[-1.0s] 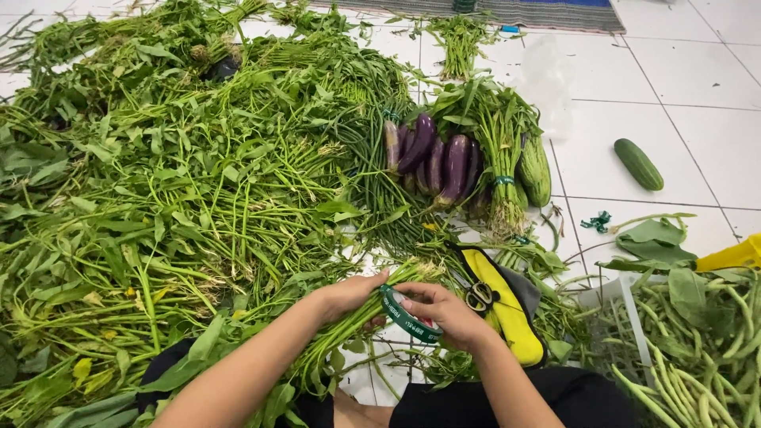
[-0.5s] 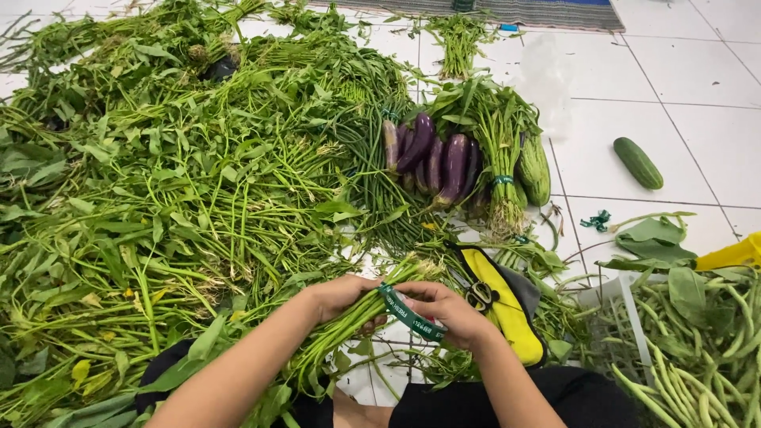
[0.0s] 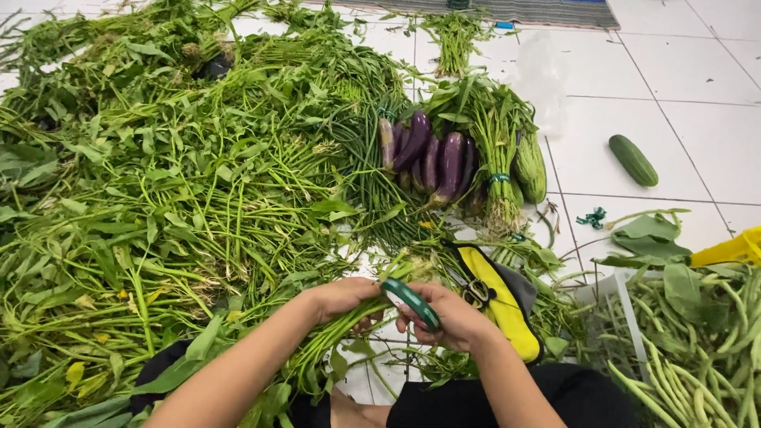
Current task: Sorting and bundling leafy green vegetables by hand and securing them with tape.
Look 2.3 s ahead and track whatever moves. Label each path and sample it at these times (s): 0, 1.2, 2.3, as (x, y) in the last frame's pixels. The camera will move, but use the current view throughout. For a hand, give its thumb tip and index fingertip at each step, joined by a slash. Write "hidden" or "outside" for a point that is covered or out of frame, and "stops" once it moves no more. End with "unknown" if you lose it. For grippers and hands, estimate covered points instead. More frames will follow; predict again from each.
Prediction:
bunch of water spinach: (345, 321) (340, 315) (352, 346)
left hand: (382, 288)/(386, 304) (378, 304)/(381, 302) (414, 337)/(420, 307)
right hand: (406, 307)/(392, 296) (404, 317)/(392, 313) (411, 300)/(400, 284)

